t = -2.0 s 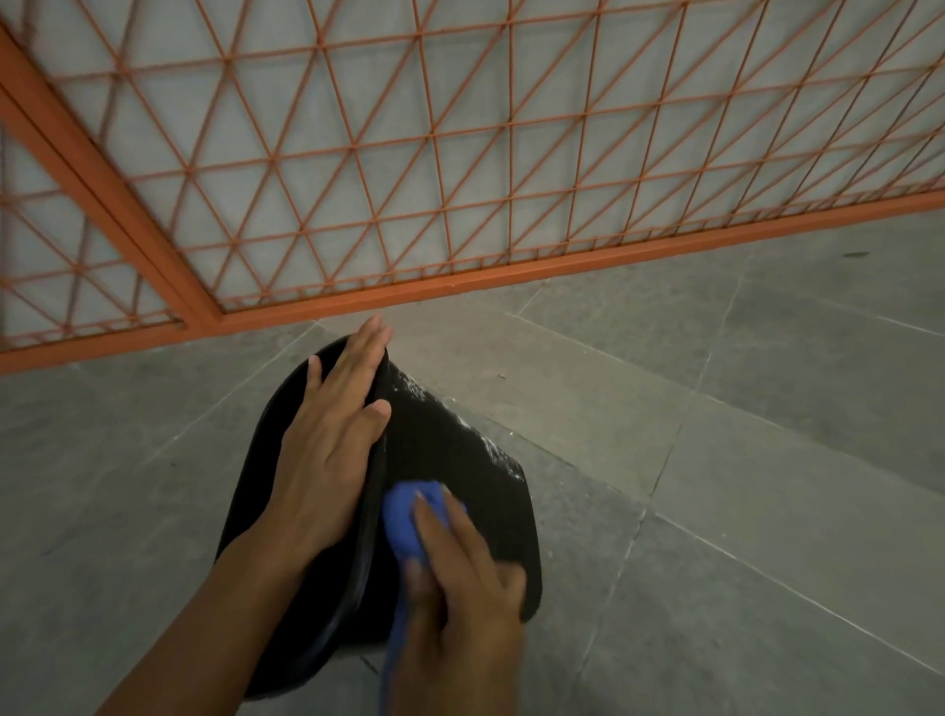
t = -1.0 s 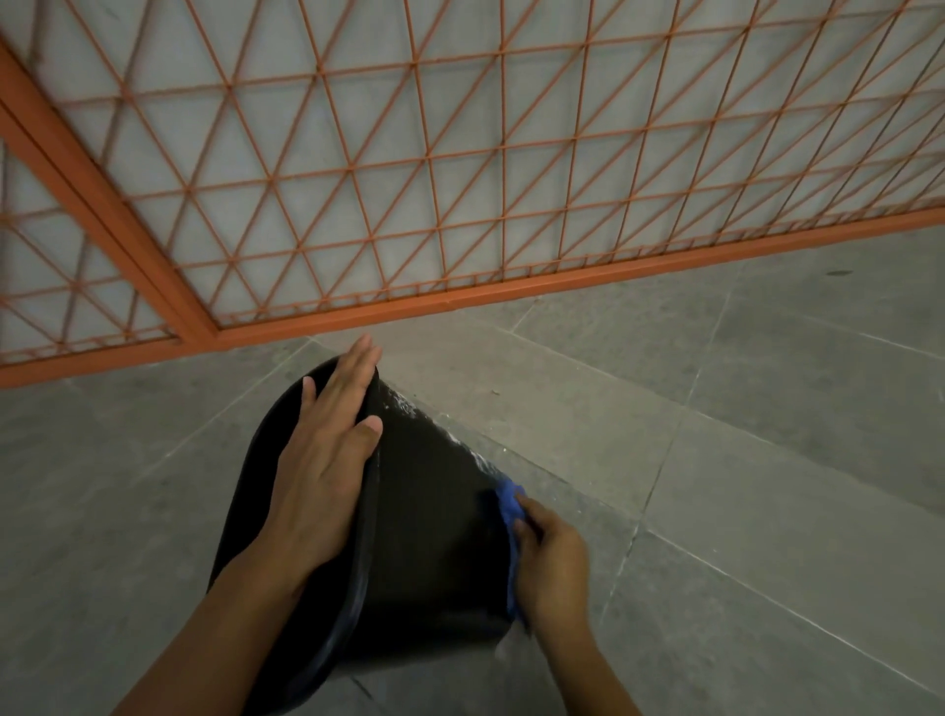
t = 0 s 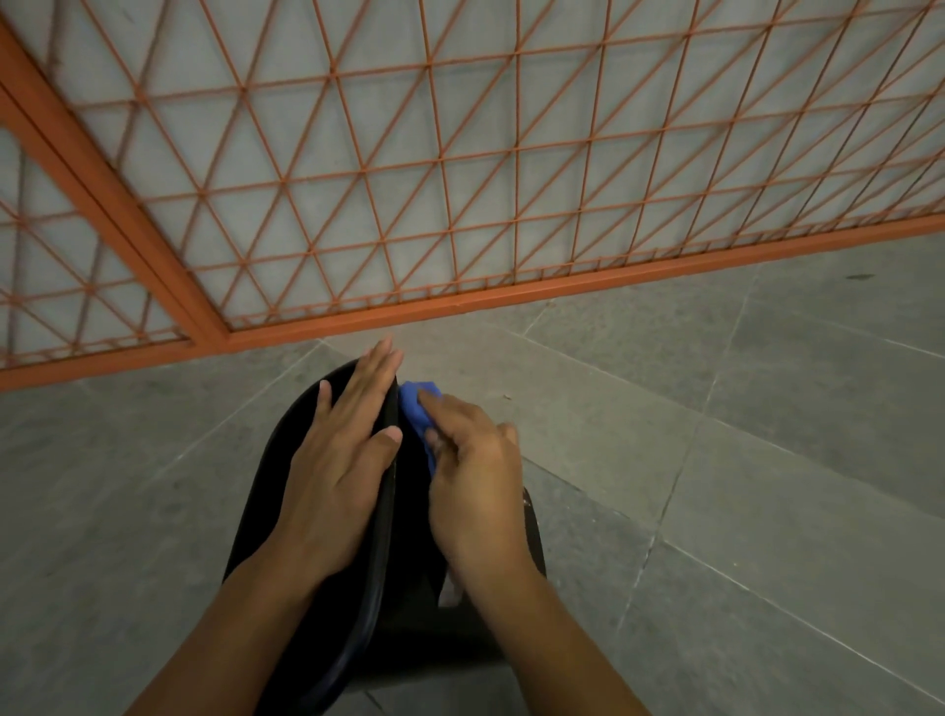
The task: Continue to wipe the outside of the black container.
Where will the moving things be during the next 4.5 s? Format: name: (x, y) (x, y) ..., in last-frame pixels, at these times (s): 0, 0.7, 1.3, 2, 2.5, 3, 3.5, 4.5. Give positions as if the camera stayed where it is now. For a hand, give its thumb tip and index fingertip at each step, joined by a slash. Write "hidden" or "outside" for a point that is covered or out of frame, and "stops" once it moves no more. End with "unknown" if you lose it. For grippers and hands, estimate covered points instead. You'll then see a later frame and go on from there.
blue cloth: (418, 409) (426, 423) (392, 438) (447, 460) (496, 475) (500, 494) (515, 490) (503, 531)
left hand: (395, 429)/(397, 344) (380, 433)/(385, 347) (372, 431)/(377, 349) (374, 430)/(378, 348) (378, 430)/(384, 345) (364, 432)/(372, 349) (371, 432)/(378, 347) (385, 429)/(388, 345)
right hand: (431, 434)/(404, 391) (443, 433)/(419, 403) (408, 457)/(386, 418) (460, 463)/(444, 434) (502, 463)/(491, 440) (508, 492)/(496, 466) (523, 486)/(514, 464) (506, 548)/(501, 502)

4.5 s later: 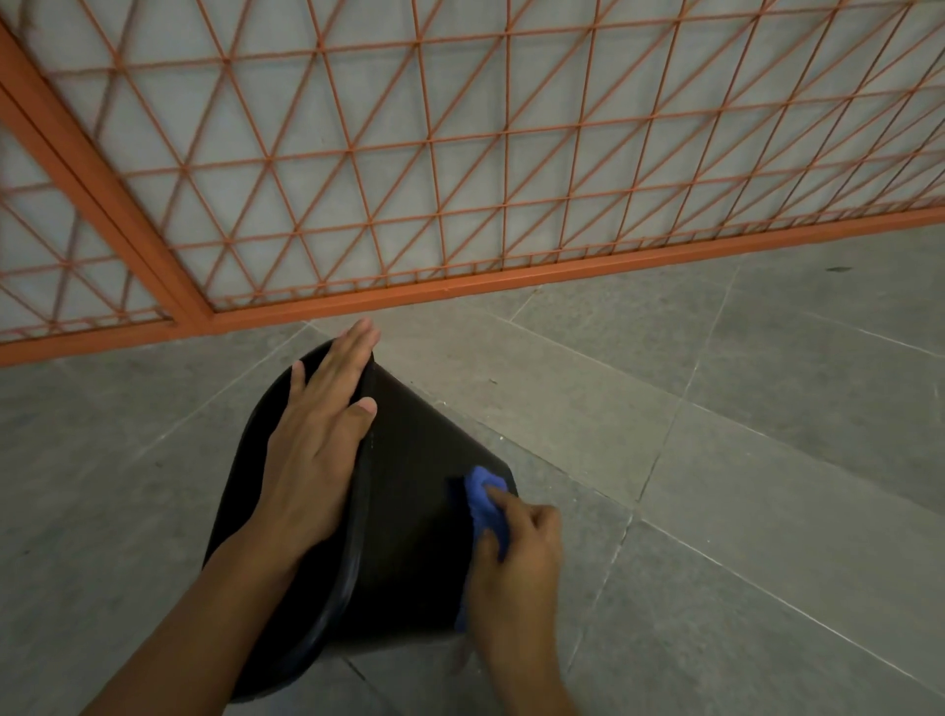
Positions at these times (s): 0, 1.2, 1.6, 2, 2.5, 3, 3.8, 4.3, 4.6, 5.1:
black plastic bin: (376, 517) (376, 512) (367, 510) (369, 510) (364, 511) (370, 516) (381, 513) (390, 511) (374, 498) (375, 494)
blue cloth: (484, 505) (492, 490) (469, 472) (442, 452) (405, 423) (480, 443) (420, 392) (534, 526) (532, 518) (485, 493)
left hand: (368, 400)/(372, 319) (371, 394)/(379, 321) (374, 393)/(382, 318) (371, 394)/(382, 319) (359, 399)/(368, 322) (359, 400)/(372, 323) (382, 401)/(396, 323) (384, 404)/(352, 315) (378, 379)/(362, 313) (375, 379)/(368, 302)
right hand: (487, 521)/(484, 477) (493, 493)/(494, 477) unknown

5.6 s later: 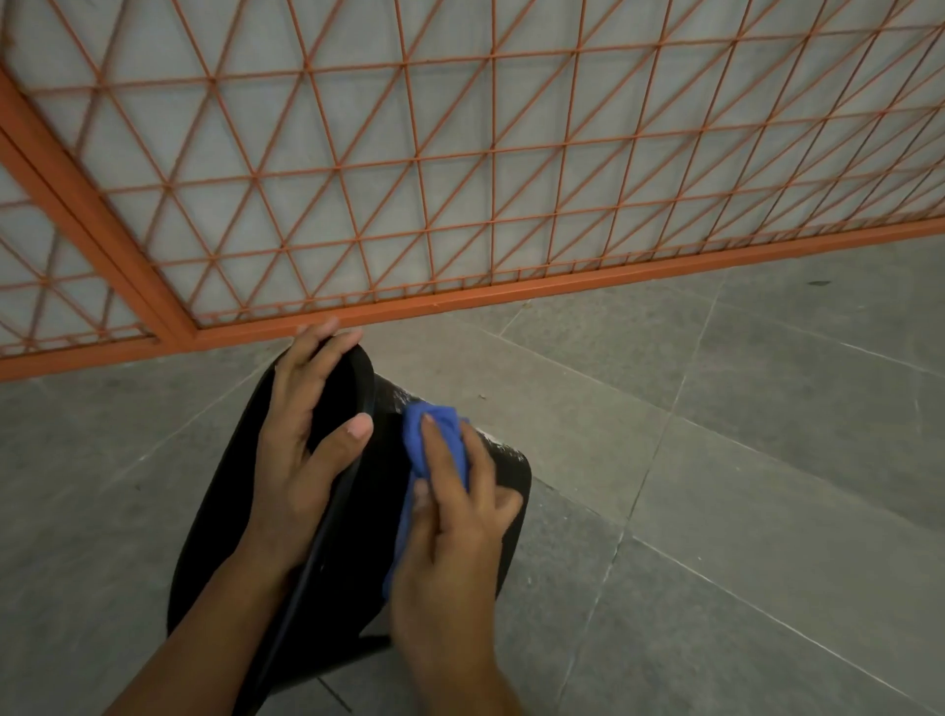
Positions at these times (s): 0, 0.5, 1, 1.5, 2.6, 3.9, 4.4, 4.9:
black plastic bin: (354, 517) (345, 530) (334, 541) (341, 539) (331, 551) (325, 565) (336, 563) (348, 555)
blue cloth: (425, 450) (399, 413) (384, 448) (409, 432) (380, 465) (368, 495) (431, 451) (467, 470)
left hand: (367, 411)/(353, 329) (355, 417)/(341, 332) (363, 432)/(355, 356) (363, 426)/(354, 350) (344, 436)/(351, 359) (358, 430)/(359, 361) (358, 423)/(353, 364) (364, 427)/(363, 369)
right hand: (413, 471)/(409, 398) (409, 430)/(387, 378) (385, 471)/(363, 410) (414, 444)/(393, 389) (378, 486)/(360, 423) (340, 538)/(334, 470) (439, 460)/(432, 415) (475, 478)/(459, 437)

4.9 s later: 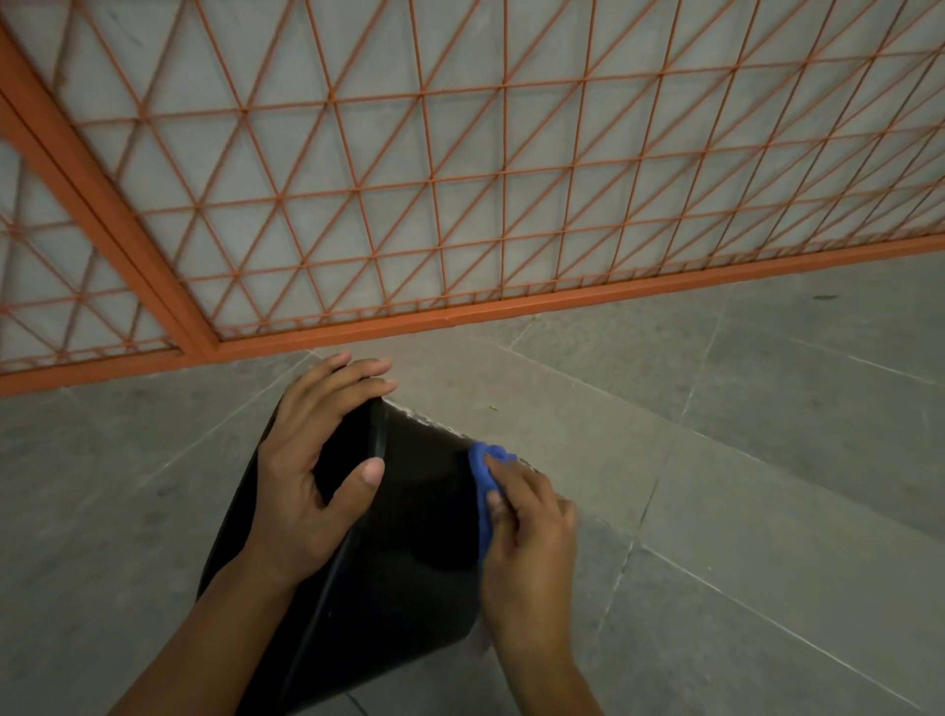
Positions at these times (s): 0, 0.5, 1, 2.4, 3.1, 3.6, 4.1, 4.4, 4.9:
black plastic bin: (376, 549) (373, 549) (376, 539) (363, 544) (372, 545) (356, 547) (377, 552) stops
blue cloth: (483, 475) (483, 457) (529, 481) (392, 440) (395, 440) (372, 463) (421, 475) (415, 474) (412, 459)
left hand: (392, 430)/(388, 378) (376, 425)/(375, 374) (376, 415)/(379, 371) (366, 423)/(369, 371) (381, 428)/(384, 379) (351, 419)/(349, 343) (390, 423)/(384, 349) (393, 422)/(390, 349) (389, 417)/(391, 345)
right hand: (491, 483)/(476, 444) (497, 459)/(481, 430) (543, 478)/(530, 451) (404, 461)/(402, 407) (402, 460)/(380, 414) (375, 492)/(358, 432) (419, 488)/(402, 439) (414, 486)/(397, 432) (393, 491)/(387, 429)

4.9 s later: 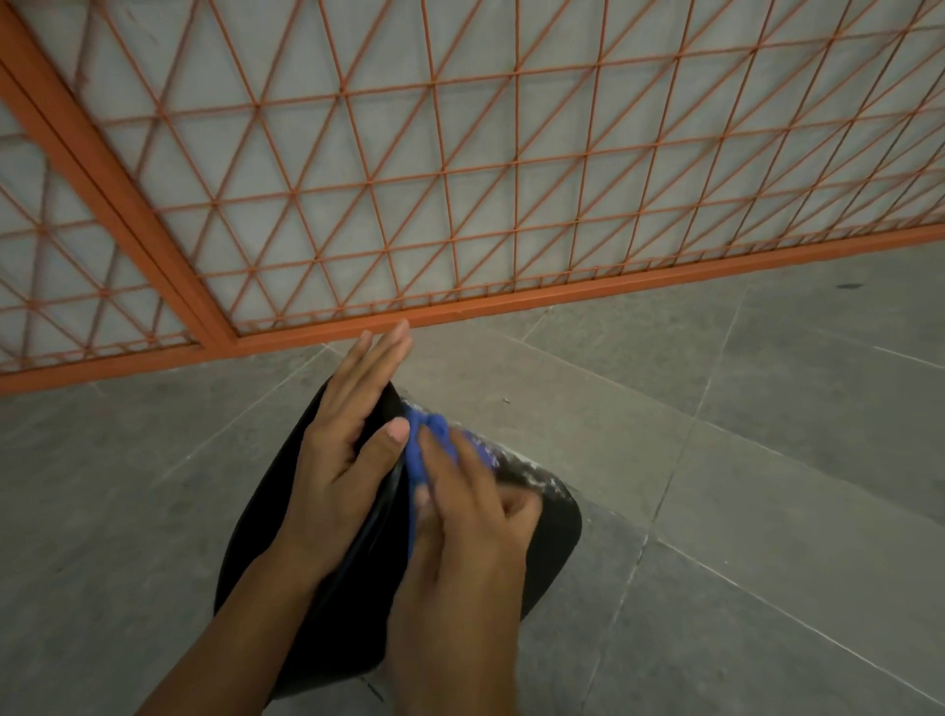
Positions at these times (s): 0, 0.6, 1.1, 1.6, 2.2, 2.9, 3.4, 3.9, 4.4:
blue cloth: (425, 450) (438, 457) (407, 468) (423, 492) (415, 482) (417, 486) (452, 459) (455, 477) (540, 482)
left hand: (402, 408)/(404, 337) (392, 423)/(397, 349) (390, 414)/(393, 342) (385, 412)/(387, 337) (368, 419)/(378, 344) (388, 410)/(389, 341) (394, 403)/(392, 338) (385, 407)/(377, 342) (398, 406)/(395, 346)
right hand: (406, 481)/(400, 420) (442, 478)/(419, 436) (417, 481)/(400, 439) (409, 530)/(414, 468) (416, 521)/(409, 461) (418, 528)/(416, 467) (462, 484)/(458, 437) (464, 499)/(464, 448) (548, 492)/(536, 462)

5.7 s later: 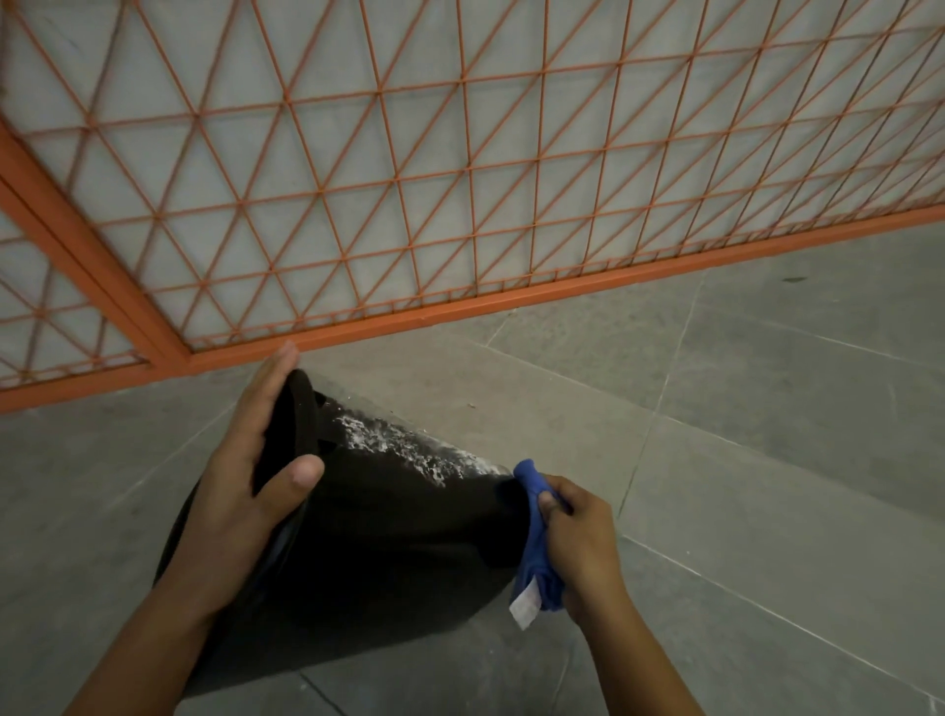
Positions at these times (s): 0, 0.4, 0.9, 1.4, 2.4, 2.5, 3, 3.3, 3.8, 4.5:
black plastic bin: (351, 531) (342, 521) (323, 531) (327, 527) (323, 535) (323, 531) (323, 536) (329, 532) stops
blue cloth: (534, 534) (520, 515) (362, 484) (353, 438) (340, 487) (340, 463) (353, 487) (351, 505) (355, 493) (396, 475)
left hand: (323, 460)/(306, 339) (342, 438)/(327, 350) (319, 440)/(305, 355) (339, 437)/(318, 348) (309, 439)/(297, 356) (299, 437)/(290, 355) (308, 450)/(298, 364) (323, 435)/(300, 353) (333, 437)/(314, 355) (315, 449)/(306, 363)
right hand: (544, 495)/(523, 474) (529, 537)/(524, 495) (360, 532)/(333, 455) (368, 471)/(329, 412) (336, 544)/(323, 475) (360, 504)/(340, 449) (358, 531)/(340, 470) (339, 556)/(334, 495) (345, 531)/(336, 475) (402, 507)/(393, 461)

